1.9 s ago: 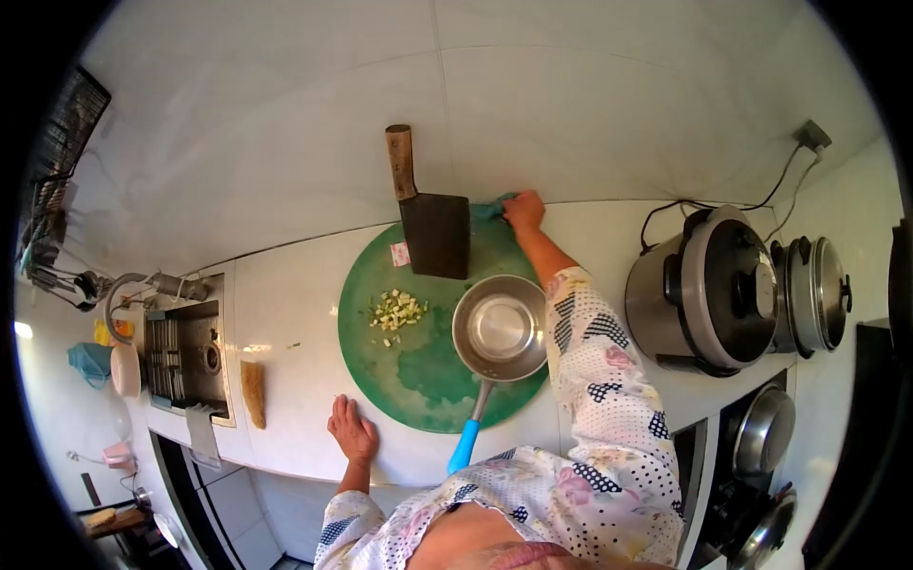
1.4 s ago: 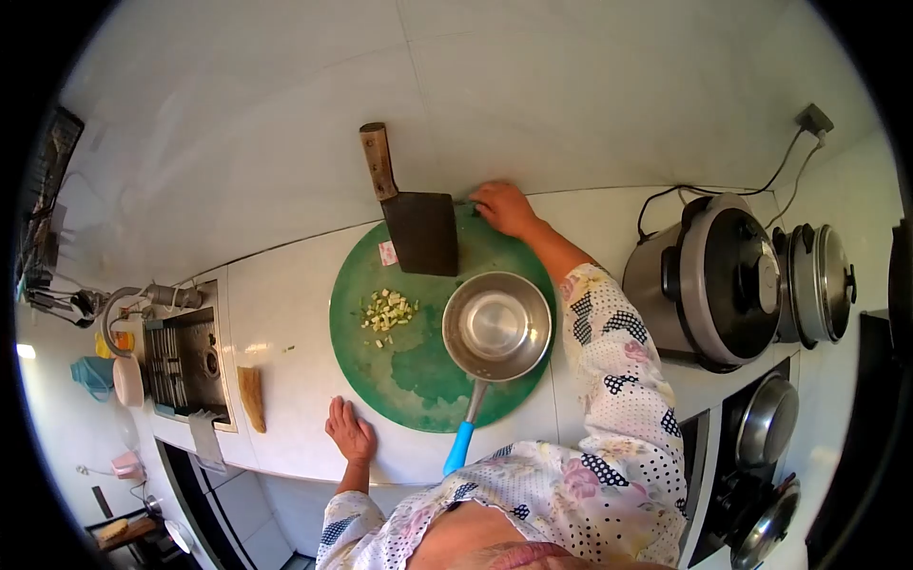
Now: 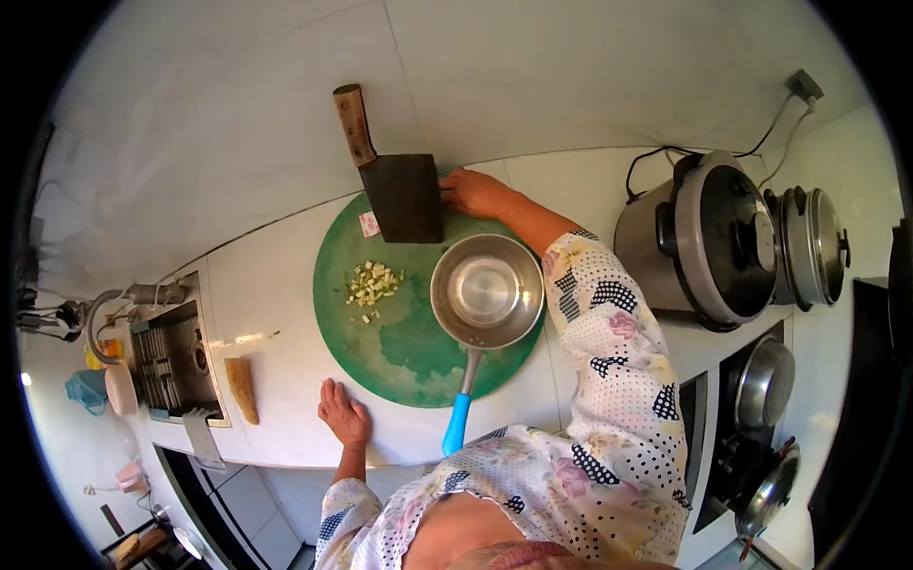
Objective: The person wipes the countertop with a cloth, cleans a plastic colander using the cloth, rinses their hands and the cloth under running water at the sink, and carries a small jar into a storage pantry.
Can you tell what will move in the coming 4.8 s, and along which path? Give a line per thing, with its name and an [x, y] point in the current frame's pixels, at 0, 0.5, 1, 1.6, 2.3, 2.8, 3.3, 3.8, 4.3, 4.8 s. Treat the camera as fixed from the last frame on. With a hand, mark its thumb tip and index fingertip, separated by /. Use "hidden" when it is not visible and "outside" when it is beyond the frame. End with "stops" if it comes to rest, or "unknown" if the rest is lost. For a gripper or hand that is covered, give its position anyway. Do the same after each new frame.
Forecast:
teal cleaning cloth: hidden [503, 165] [557, 270] [437, 419] [424, 438] [510, 424] [343, 447] [299, 420] [319, 392] [380, 412]
left hand: [352, 403]/[339, 384] [353, 402]/[339, 384] [359, 404]/[345, 386] [351, 406]/[337, 389] [304, 469]/[305, 461] [317, 470]/[318, 463] [273, 467]/[275, 461] [233, 444]/[236, 440] [226, 424]/[220, 409] [240, 406]/[225, 383]
right hand: [451, 204]/[445, 201] [515, 177]/[508, 165] [569, 286]/[558, 277] [446, 435]/[437, 427] [435, 453]/[428, 444] [510, 434]/[515, 422] [343, 459]/[343, 452] [299, 421]/[306, 409] [314, 399]/[324, 401] [377, 417]/[389, 410]

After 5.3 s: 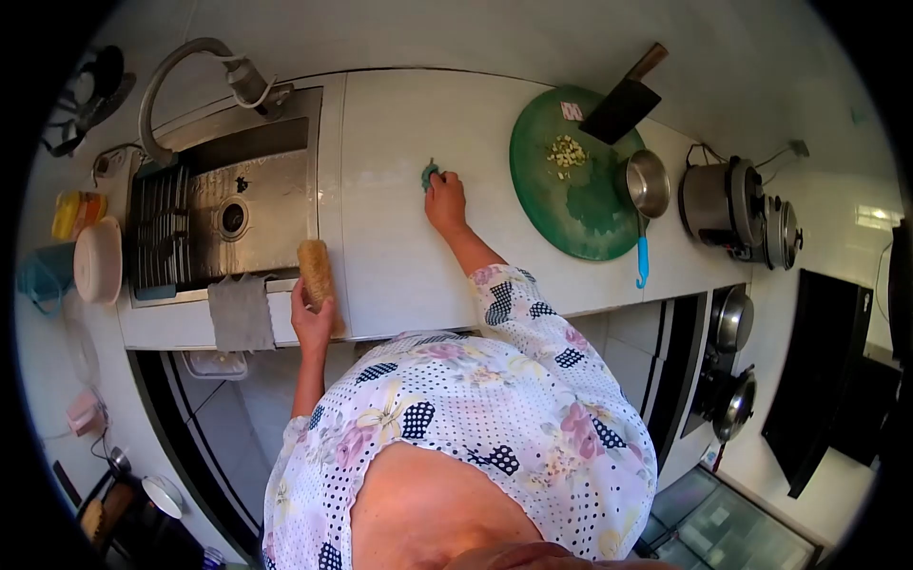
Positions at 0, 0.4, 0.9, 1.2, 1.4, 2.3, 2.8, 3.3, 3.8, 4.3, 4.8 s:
teal cleaning cloth: [429, 175] [488, 180] [364, 195] [484, 237] [474, 288] [457, 254] [281, 235] [336, 193] [386, 259] [276, 278] [345, 319]
tan loofah scrubber: [317, 281] [311, 285] [307, 297] [281, 296] [260, 312] [207, 312] [182, 301] stops
left hand: [327, 300]/[303, 279] [320, 304]/[294, 285] [319, 318]/[290, 301] [287, 320]/[261, 300] [265, 333]/[240, 315] [210, 330]/[190, 316] [189, 317]/[171, 311] stops
right hand: [431, 190]/[434, 177] [488, 191]/[495, 174] [371, 188]/[367, 180] [486, 236]/[491, 222] [468, 303]/[476, 283] [458, 243]/[467, 233] [284, 232]/[283, 219] [343, 201]/[339, 185] [391, 258]/[393, 240] [282, 288]/[277, 269] [345, 336]/[345, 310]

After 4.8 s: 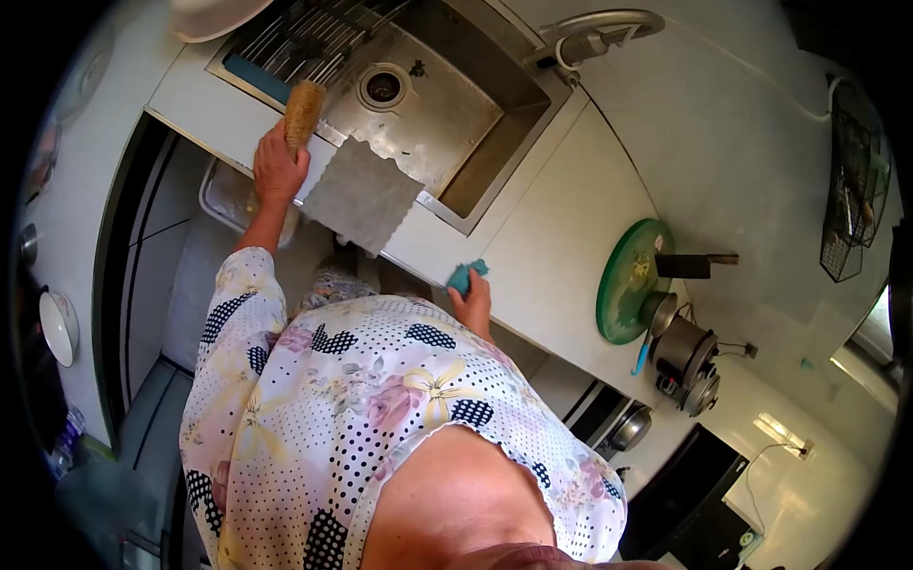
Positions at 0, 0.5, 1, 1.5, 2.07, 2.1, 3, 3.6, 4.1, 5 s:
teal cleaning cloth: [465, 276] [493, 227] [459, 196] [472, 297] [576, 250] [580, 259] [570, 181] [535, 152] [621, 170] [544, 173]
right hand: [452, 289]/[470, 270] [490, 237]/[504, 224] [461, 209]/[471, 193] [466, 306]/[478, 295] [570, 251]/[579, 249] [576, 259]/[584, 258] [576, 196]/[580, 186] [542, 169]/[541, 154] [611, 181]/[619, 172] [564, 99]/[562, 86]

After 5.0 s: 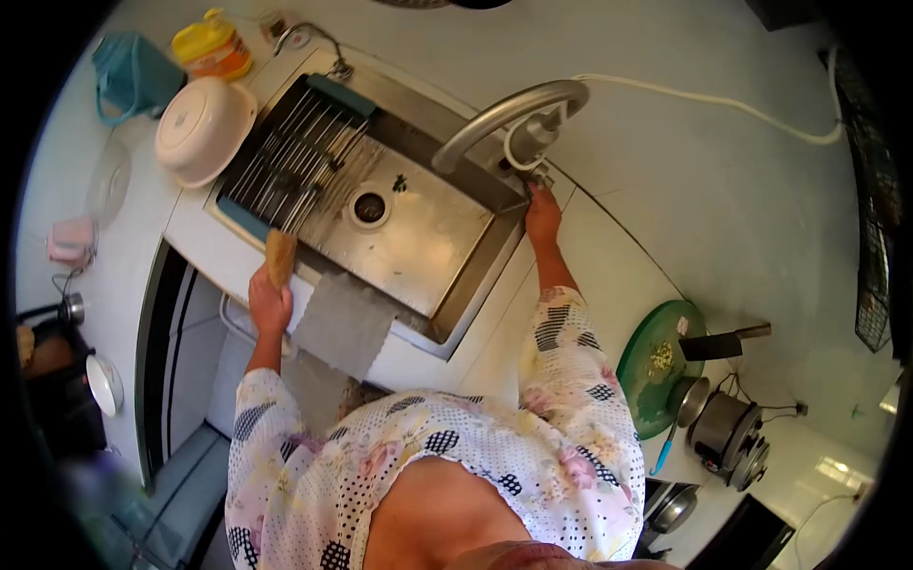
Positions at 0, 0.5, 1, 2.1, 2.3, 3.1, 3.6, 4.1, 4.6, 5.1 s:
teal cleaning cloth: [523, 285] [448, 304] [446, 312] [459, 347] [402, 317] [456, 377] [326, 283] [435, 180] [440, 92] [364, 52]
tan loofah scrubber: [280, 259] [285, 256] [327, 264] [603, 251] stops
gray dishcloth: [344, 325] [344, 325] [344, 325] [350, 325] [346, 324] [352, 310] [209, 299] [220, 240] [216, 241] [214, 244]
left hand: [282, 287]/[269, 262] [284, 285]/[268, 261] [309, 296]/[301, 267] [336, 364]/[348, 343] [338, 368]/[343, 345] [341, 321]/[344, 308] [184, 305]/[190, 294] [206, 242]/[203, 235] stops
right hand: [538, 197]/[534, 182] [466, 315]/[455, 305] [461, 335]/[456, 320] [460, 364]/[464, 349] [414, 323]/[411, 308] [454, 394]/[460, 380] [337, 287]/[338, 275] [444, 181]/[451, 176] [426, 100]/[433, 92] [361, 65]/[357, 52]

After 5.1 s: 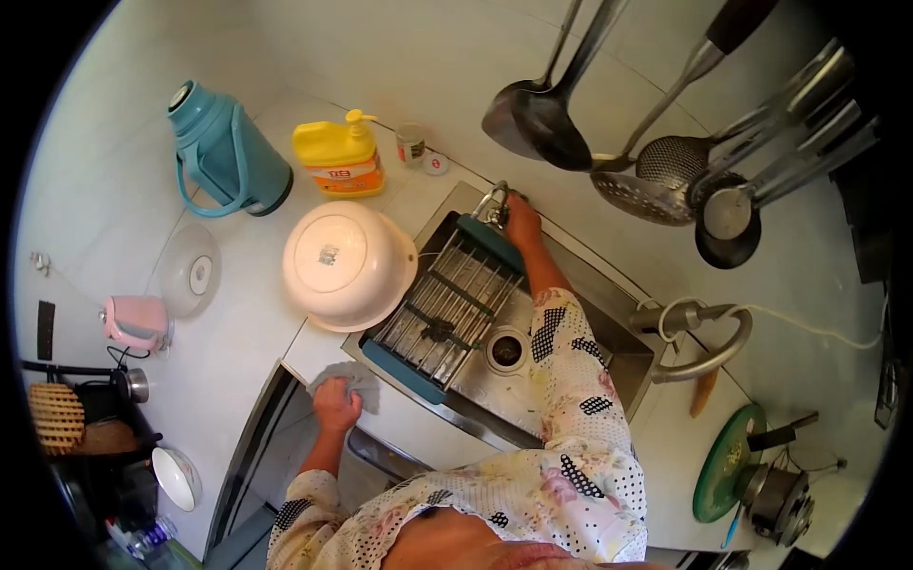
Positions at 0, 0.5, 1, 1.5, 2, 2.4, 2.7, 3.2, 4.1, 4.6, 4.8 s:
teal cleaning cloth: [515, 195] [538, 247] [463, 228] [436, 181] [426, 208] [418, 229] [426, 322] [301, 349] [327, 408] [475, 464] [447, 451]
gray dishcloth: [348, 383] [348, 385] [346, 385] [345, 384] [344, 385] [347, 387] [343, 387] [316, 408] [275, 435] [302, 435] [306, 449]
left hand: [352, 393]/[346, 382] [352, 393]/[346, 383] [351, 394]/[345, 383] [351, 393]/[345, 384] [350, 392]/[344, 383] [352, 393]/[344, 386] [349, 393]/[343, 386] [309, 411]/[306, 405] [267, 436]/[268, 431] [293, 430]/[296, 424] [295, 443]/[299, 437]
right hand: [512, 211]/[507, 194] [543, 264]/[533, 255] [484, 239]/[477, 233] [449, 195]/[441, 188] [432, 247]/[418, 238] [434, 240]/[425, 233] [436, 323]/[430, 311] [316, 354]/[307, 344] [347, 418]/[330, 403] [485, 473]/[485, 461] [457, 463]/[456, 450]

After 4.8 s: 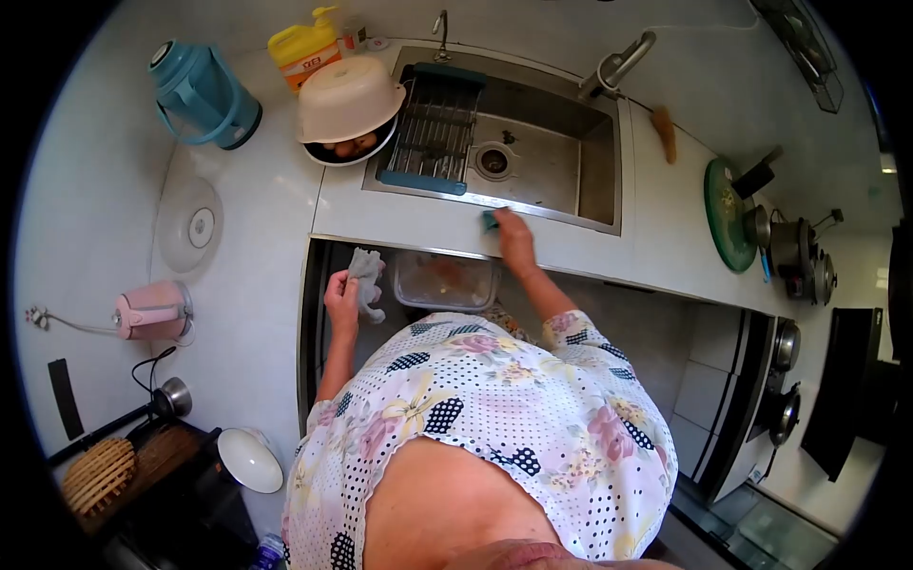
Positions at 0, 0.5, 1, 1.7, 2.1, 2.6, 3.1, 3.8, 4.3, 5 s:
teal cleaning cloth: [489, 219] [534, 190] [633, 238] [639, 236] [548, 211] [493, 196] [536, 196] [498, 217] [510, 207] [501, 191]
gray dishcloth: [367, 281] [399, 283] [456, 262] [489, 255] [549, 241] [480, 248] [516, 254] [477, 287] [478, 284] [475, 278]
left hand: [354, 279]/[355, 272] [382, 285]/[382, 279] [443, 264]/[444, 259] [481, 255]/[480, 248] [530, 260]/[535, 252] [471, 262]/[478, 250] [497, 278]/[506, 271] [466, 290]/[474, 285] [460, 286]/[468, 275] [462, 288]/[469, 278]
right hand: [503, 226]/[496, 214] [547, 197]/[542, 185] [632, 255]/[635, 243] [641, 248]/[643, 237] [559, 231]/[552, 220] [508, 202]/[502, 195] [552, 202]/[549, 190] [501, 228]/[505, 217] [516, 213]/[519, 203] [515, 184]/[516, 176]

